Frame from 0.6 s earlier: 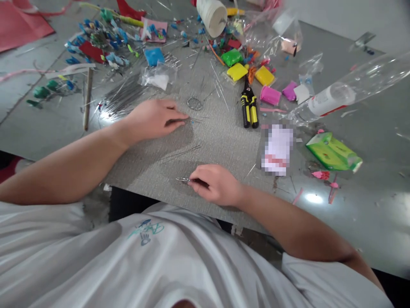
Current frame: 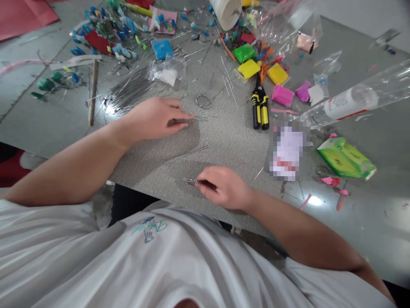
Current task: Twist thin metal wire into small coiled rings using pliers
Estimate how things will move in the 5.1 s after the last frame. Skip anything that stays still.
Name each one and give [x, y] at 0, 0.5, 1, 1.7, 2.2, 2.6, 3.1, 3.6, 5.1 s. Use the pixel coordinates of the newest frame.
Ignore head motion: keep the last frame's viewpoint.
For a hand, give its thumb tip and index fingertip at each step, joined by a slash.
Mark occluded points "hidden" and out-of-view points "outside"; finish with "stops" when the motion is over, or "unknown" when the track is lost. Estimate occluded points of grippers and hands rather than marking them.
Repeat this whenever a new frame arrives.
coiled wire ring: [191, 181] [190, 181] [209, 152] [217, 143] [214, 145] [210, 149] [209, 151] [208, 151] [220, 133]
left hand: [186, 123]/[194, 120] [187, 122]/[193, 117] [193, 140]/[183, 139] [179, 135]/[172, 130] [198, 109]/[200, 94] [209, 92]/[211, 74] [202, 77]/[205, 74] [203, 77]/[205, 76] [227, 136]/[214, 140]
right hand: [196, 185]/[197, 188] [196, 185]/[197, 187] [212, 157]/[214, 163] [223, 142]/[222, 152] [218, 146]/[219, 154] [213, 150]/[215, 157] [212, 153]/[215, 160] [210, 154]/[215, 161] [230, 139]/[226, 144]

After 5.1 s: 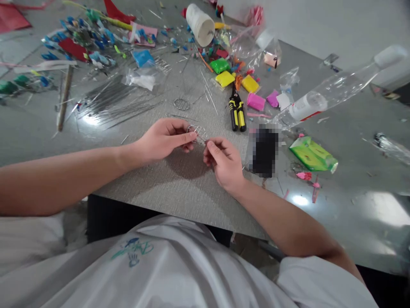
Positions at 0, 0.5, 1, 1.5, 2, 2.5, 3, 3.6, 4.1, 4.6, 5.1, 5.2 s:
coiled wire ring: [199, 134] [196, 139] [197, 140] [197, 140] [198, 142] [197, 140] [191, 137] [197, 144] [197, 144] [195, 143] stops
left hand: [205, 137]/[194, 142] [203, 143]/[197, 139] [207, 144]/[197, 141] [206, 144]/[201, 136] [206, 143]/[202, 139] [206, 148]/[197, 140] [204, 141]/[194, 135] [204, 151]/[194, 147] [200, 149]/[199, 150] [206, 148]/[198, 146] [206, 151]/[198, 150] [206, 152]/[197, 149]
right hand: [207, 139]/[206, 146] [202, 140]/[202, 146] [200, 141]/[201, 143] [198, 139]/[199, 141] [197, 139]/[201, 145] [189, 150]/[197, 151] [209, 141]/[226, 136] [197, 151]/[194, 147] [200, 150]/[197, 145] [196, 150]/[200, 146] [196, 153]/[205, 152] [196, 153]/[205, 152]

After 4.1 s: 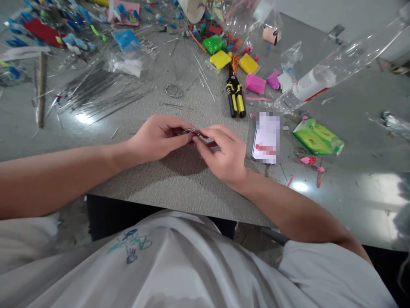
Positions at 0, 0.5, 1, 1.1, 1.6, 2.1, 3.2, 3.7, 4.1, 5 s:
left hand: [197, 139]/[195, 139] [202, 136]/[194, 135] [203, 140]/[194, 140] [203, 141]/[194, 139] [201, 141]/[192, 132] [201, 142]/[191, 136] [200, 137]/[196, 142] [200, 139]/[194, 132] [199, 142]/[188, 131] [206, 131]/[190, 124]
right hand: [197, 140]/[193, 134] [192, 139]/[196, 135] [191, 140]/[202, 141] [191, 141]/[202, 141] [193, 139]/[199, 139] [195, 140]/[199, 143] [196, 139]/[194, 141] [194, 139]/[199, 145] [192, 137]/[197, 142] [196, 128]/[196, 129]

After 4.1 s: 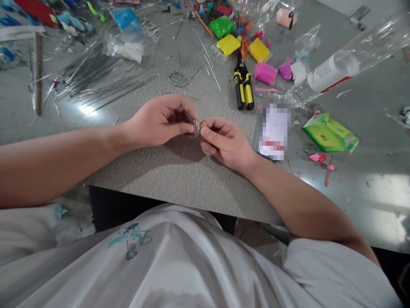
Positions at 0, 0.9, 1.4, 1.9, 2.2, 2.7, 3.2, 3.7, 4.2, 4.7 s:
coiled wire ring: [192, 128] [194, 120] [194, 120] [195, 122] [194, 121] [196, 123] [195, 124] [194, 121] [192, 119] [193, 124]
left hand: [204, 134]/[191, 123] [211, 123]/[194, 115] [203, 124]/[196, 118] [206, 124]/[196, 118] [204, 126]/[195, 118] [201, 124]/[196, 118] [197, 124]/[197, 120] [196, 123]/[193, 119] [193, 124]/[195, 120] [196, 130]/[199, 123]
right hand: [197, 128]/[201, 134] [200, 119]/[200, 121] [193, 116]/[202, 123] [194, 122]/[203, 126] [195, 120]/[203, 123] [189, 120]/[202, 127] [186, 120]/[199, 130] [191, 120]/[200, 126] [195, 123]/[196, 127] [201, 125]/[199, 132]

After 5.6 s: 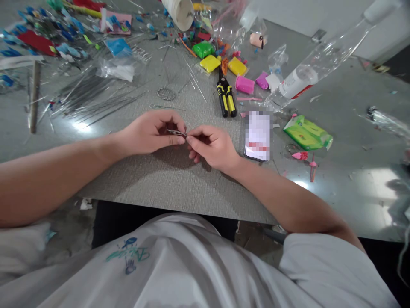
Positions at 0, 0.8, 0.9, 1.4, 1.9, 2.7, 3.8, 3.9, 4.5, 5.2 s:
black and yellow pliers: [225, 92] [219, 101] [218, 101] [220, 115] [233, 112] [200, 123] [204, 133] [203, 133] [206, 135] [206, 138]
coiled wire ring: [179, 134] [180, 147] [183, 142] [178, 128] [172, 119] [168, 116] [162, 126] [162, 127] [164, 125] [165, 125]
left hand: [188, 142]/[182, 135] [195, 164]/[186, 153] [194, 153]/[184, 144] [190, 131]/[175, 125] [188, 120]/[173, 123] [182, 130]/[174, 112] [186, 138]/[165, 130] [186, 140]/[165, 133] [187, 139]/[169, 135] [194, 137]/[174, 140]
right hand: [179, 137]/[184, 142] [214, 124]/[217, 120] [217, 123]/[217, 118] [218, 127]/[225, 126] [206, 136]/[222, 141] [195, 141]/[204, 143] [210, 144]/[210, 126] [209, 144]/[209, 127] [210, 148]/[210, 134] [203, 148]/[212, 138]

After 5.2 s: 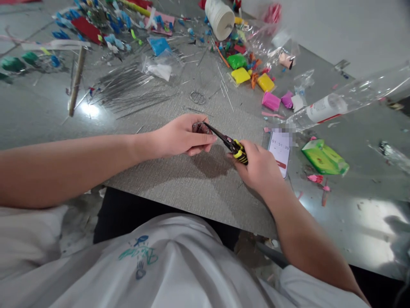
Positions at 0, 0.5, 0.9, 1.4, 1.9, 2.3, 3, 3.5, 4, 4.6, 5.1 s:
black and yellow pliers: [233, 146] [234, 146] [238, 142] [236, 145] [239, 143] [244, 131] [236, 133] [236, 131] [236, 132] [236, 130] [260, 123]
coiled wire ring: [201, 128] [201, 131] [198, 131] [198, 132] [199, 131] [200, 133] [201, 137] [200, 146] stops
left hand: [226, 145]/[207, 144] [217, 151]/[204, 142] [204, 139]/[195, 134] [209, 140]/[197, 139] [213, 144]/[198, 141] [209, 142]/[207, 141] [214, 150]/[212, 143] [207, 152]/[212, 154] [169, 93]/[160, 86] unknown
right hand: [225, 155]/[233, 146] [230, 156]/[235, 148] [246, 153]/[247, 135] [238, 156]/[241, 140] [243, 154]/[242, 142] [236, 143]/[247, 135] [233, 144]/[242, 132] [236, 142]/[241, 129] [235, 141]/[242, 132] [236, 141]/[242, 132] [245, 132]/[255, 134]

